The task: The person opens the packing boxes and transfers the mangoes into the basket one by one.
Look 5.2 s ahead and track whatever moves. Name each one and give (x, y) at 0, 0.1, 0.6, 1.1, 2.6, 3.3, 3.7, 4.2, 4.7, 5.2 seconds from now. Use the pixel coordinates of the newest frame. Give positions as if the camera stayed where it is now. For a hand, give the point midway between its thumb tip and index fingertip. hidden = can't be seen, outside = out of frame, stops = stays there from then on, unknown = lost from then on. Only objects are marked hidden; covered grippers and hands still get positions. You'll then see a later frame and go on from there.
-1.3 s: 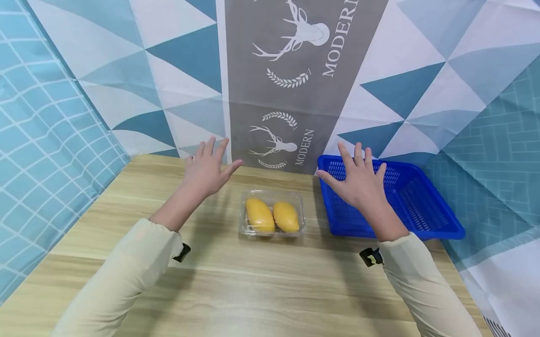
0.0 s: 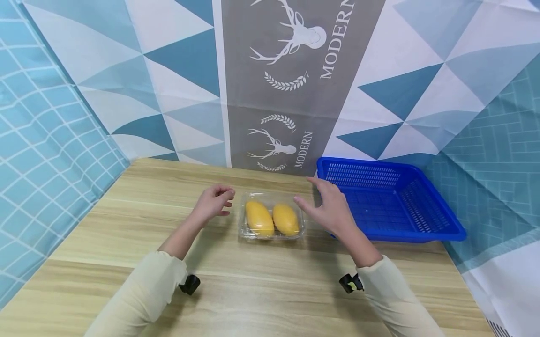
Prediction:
left hand: (227, 192) (226, 194) (226, 201) (229, 209) (235, 215) stops
right hand: (297, 188) (295, 190) (286, 199) (274, 209) (239, 230) (243, 231) (243, 233) stops

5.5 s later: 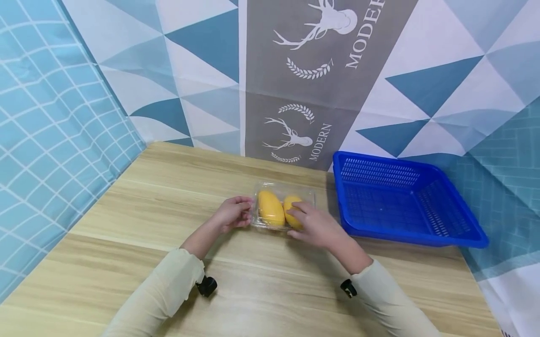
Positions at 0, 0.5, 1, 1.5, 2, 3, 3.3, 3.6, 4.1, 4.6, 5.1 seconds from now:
clear plastic clamshell box: (284, 207) (284, 207) (283, 207) (283, 206) (284, 206) (284, 196) (283, 195) (284, 195) (283, 196) (281, 199) (281, 201)
left hand: (247, 204) (247, 204) (247, 204) (247, 203) (250, 191) (252, 166) (251, 168) (251, 169) stops
right hand: (283, 224) (298, 224) (299, 223) (300, 223) (305, 210) (316, 173) (313, 175) (313, 174) (311, 175) (307, 178) (306, 181)

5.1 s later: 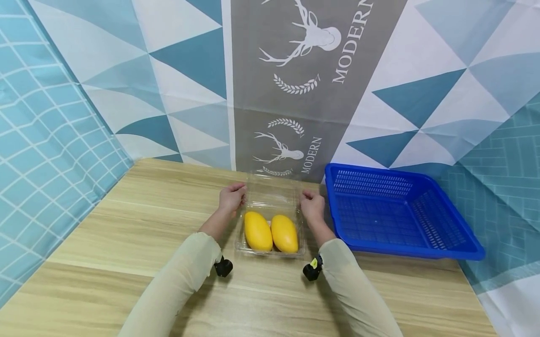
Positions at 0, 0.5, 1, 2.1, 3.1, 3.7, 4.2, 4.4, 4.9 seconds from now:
left hand: (241, 187) (241, 189) (240, 192) (237, 206) (237, 214) stops
right hand: (298, 194) (297, 196) (297, 197) (293, 202) (274, 223) (270, 231) (273, 232) stops

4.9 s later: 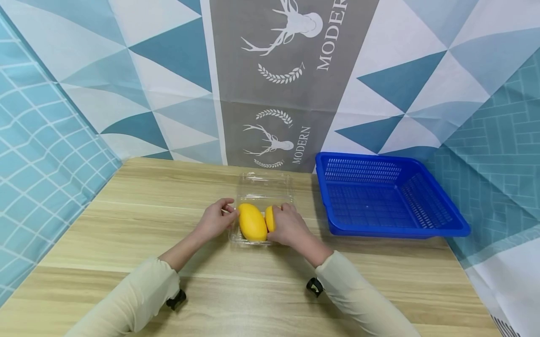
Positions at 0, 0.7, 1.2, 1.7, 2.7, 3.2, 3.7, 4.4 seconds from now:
yellow mango: (273, 221) (272, 219) (272, 218) (274, 213) (291, 195) (298, 192) (305, 188) (313, 187)
right hand: (267, 224) (266, 222) (266, 219) (268, 213) (284, 195) (292, 192) (301, 187) (309, 187)

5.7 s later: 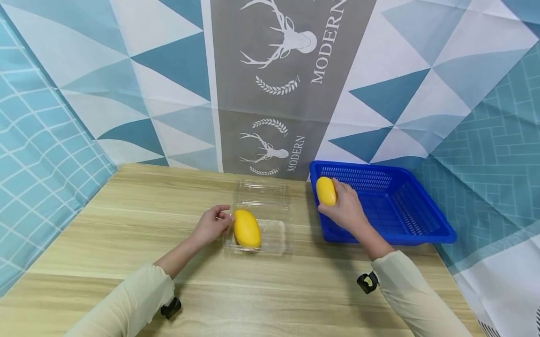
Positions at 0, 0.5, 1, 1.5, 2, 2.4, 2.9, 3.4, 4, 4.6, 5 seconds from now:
yellow mango: (327, 193) (335, 191) (339, 192) (345, 194) (350, 193) stops
right hand: (325, 192) (333, 191) (338, 192) (345, 193) (350, 194) stops

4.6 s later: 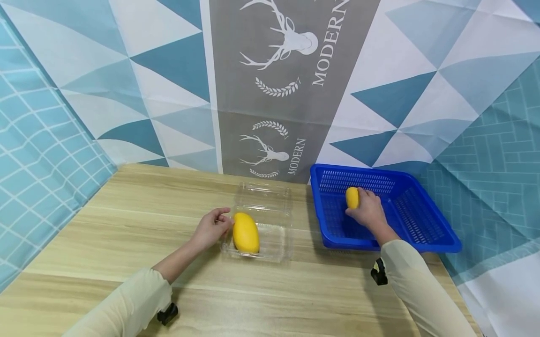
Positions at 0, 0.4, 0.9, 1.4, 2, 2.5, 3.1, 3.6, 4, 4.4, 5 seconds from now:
yellow mango: (354, 199) (354, 199) (354, 199) (351, 204) (350, 206) (351, 207) (352, 209) stops
right hand: (352, 199) (352, 199) (351, 199) (348, 203) (348, 205) (347, 207) (347, 203) (352, 197) (352, 195) (350, 193) (339, 189)

